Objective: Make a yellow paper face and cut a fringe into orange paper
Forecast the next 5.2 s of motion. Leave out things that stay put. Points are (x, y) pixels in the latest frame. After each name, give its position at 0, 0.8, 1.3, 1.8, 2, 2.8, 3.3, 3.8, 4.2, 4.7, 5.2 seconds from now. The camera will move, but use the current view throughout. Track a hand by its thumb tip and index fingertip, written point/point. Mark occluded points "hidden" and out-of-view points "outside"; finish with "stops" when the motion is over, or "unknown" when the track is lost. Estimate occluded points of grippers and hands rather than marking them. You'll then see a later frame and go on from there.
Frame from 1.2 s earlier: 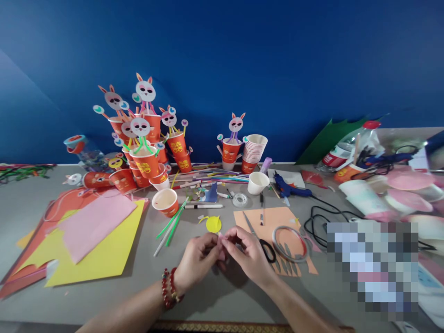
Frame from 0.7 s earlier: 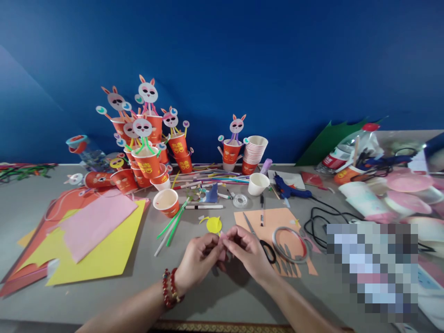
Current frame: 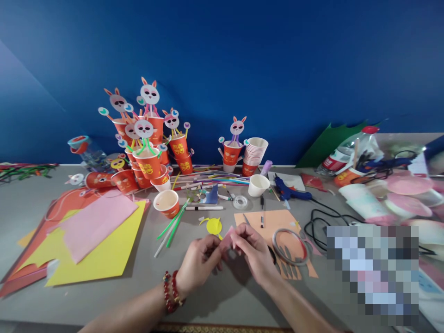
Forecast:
black-handled scissors: (261, 240) (261, 240) (261, 240) (258, 244) (256, 243) (242, 249) (216, 247) (218, 247) stops
small pink paper piece: (227, 240) (227, 240) (228, 238) (220, 238) (221, 240) (205, 229) (202, 224) stops
left hand: (225, 245)/(224, 255) (227, 247)/(219, 254) (223, 242)/(218, 251) (221, 238)/(218, 250) (222, 240)/(218, 252) (205, 228)/(203, 242) (203, 224)/(202, 237) (207, 224)/(202, 238) (206, 225)/(203, 237) (206, 225)/(203, 235) (203, 222)/(201, 233)
right hand: (233, 234)/(236, 242) (233, 234)/(237, 244) (233, 236)/(238, 244) (257, 250)/(261, 254) (263, 253)/(268, 255) (243, 259)/(242, 257) (222, 262)/(220, 259) (220, 256)/(224, 258) (220, 256)/(227, 258) (222, 256)/(230, 259) (224, 253)/(232, 257)

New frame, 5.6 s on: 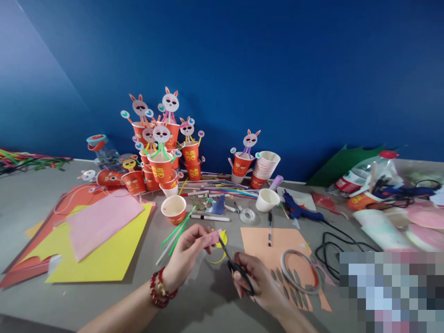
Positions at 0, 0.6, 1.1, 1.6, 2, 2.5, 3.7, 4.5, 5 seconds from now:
small pink paper piece: (213, 238) (210, 238) (206, 235) (203, 234) (202, 233) (208, 229) (215, 236) (218, 234) (220, 235)
left hand: (211, 234)/(208, 244) (207, 230)/(205, 241) (206, 229)/(204, 239) (203, 227)/(203, 237) (203, 225)/(205, 233) (212, 236)/(212, 245) (218, 244)/(217, 254) (214, 239)/(212, 248) (211, 237)/(211, 245)
right hand: (232, 271)/(240, 277) (230, 271)/(241, 279) (227, 274)/(241, 280) (227, 278)/(241, 282) (226, 282)/(242, 282) (227, 278)/(239, 280) (232, 282)/(239, 280) (230, 277)/(241, 279) (229, 276)/(239, 281)

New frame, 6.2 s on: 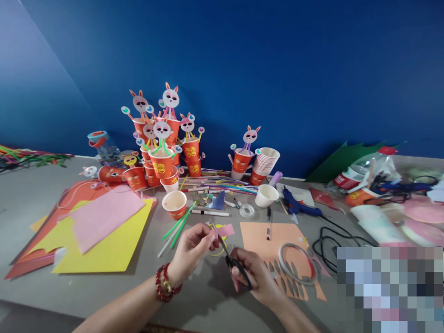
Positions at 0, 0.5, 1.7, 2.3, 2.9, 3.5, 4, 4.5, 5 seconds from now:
small pink paper piece: (221, 232) (219, 234) (219, 235) (214, 235) (214, 236) (213, 239) stops

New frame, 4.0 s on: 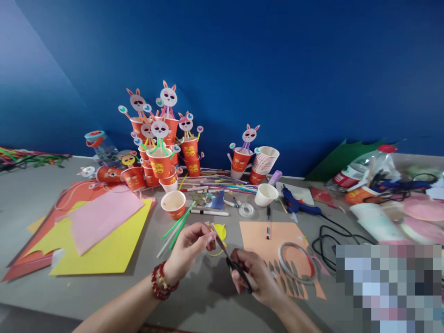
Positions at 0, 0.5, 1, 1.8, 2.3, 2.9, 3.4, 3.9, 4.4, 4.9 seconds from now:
black-handled scissors: (229, 259) (229, 259) (233, 257) (240, 256) (249, 244) (244, 243) (247, 242) (226, 259) stops
small pink paper piece: (212, 239) (211, 239) (210, 240) (230, 258) (232, 257) (231, 256) (231, 252) (214, 243) stops
left hand: (214, 233)/(209, 244) (214, 231)/(209, 244) (211, 229)/(208, 241) (228, 263)/(226, 273) (232, 256)/(232, 263) (229, 257)/(225, 266) (230, 249)/(228, 261) (217, 237)/(214, 243) stops
right hand: (229, 270)/(237, 273) (231, 269)/(237, 273) (230, 264)/(241, 269) (228, 268)/(236, 253) (233, 256)/(241, 248) (231, 259)/(238, 247) (231, 255)/(240, 249) (228, 274)/(229, 272) (226, 274)/(233, 272) (226, 274)/(234, 272)

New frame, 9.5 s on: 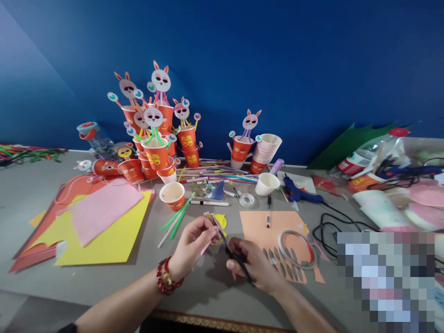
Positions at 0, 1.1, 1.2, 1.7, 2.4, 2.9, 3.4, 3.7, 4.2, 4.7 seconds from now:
black-handled scissors: (228, 249) (227, 248) (227, 248) (226, 248) (227, 247) (243, 230) (254, 238) (252, 247) (251, 261) (251, 261)
small pink paper piece: (216, 231) (215, 231) (215, 230) (216, 229) (216, 228) (213, 225) (216, 231) (223, 238) (227, 240) (226, 243)
left hand: (219, 227)/(216, 238) (219, 227)/(213, 238) (219, 227)/(214, 236) (217, 226)/(216, 236) (216, 226)/(216, 235) (214, 222)/(213, 230) (218, 229)/(215, 234) (226, 239)/(222, 242) (229, 244)/(223, 246) (231, 247)/(224, 248)
right hand: (225, 262)/(236, 259) (223, 262)/(236, 260) (223, 261)/(236, 260) (224, 261)/(233, 258) (223, 259)/(233, 259) (234, 236)/(242, 235) (254, 242)/(261, 243) (257, 256)/(261, 252) (227, 236)/(231, 244) (227, 240)/(232, 249)

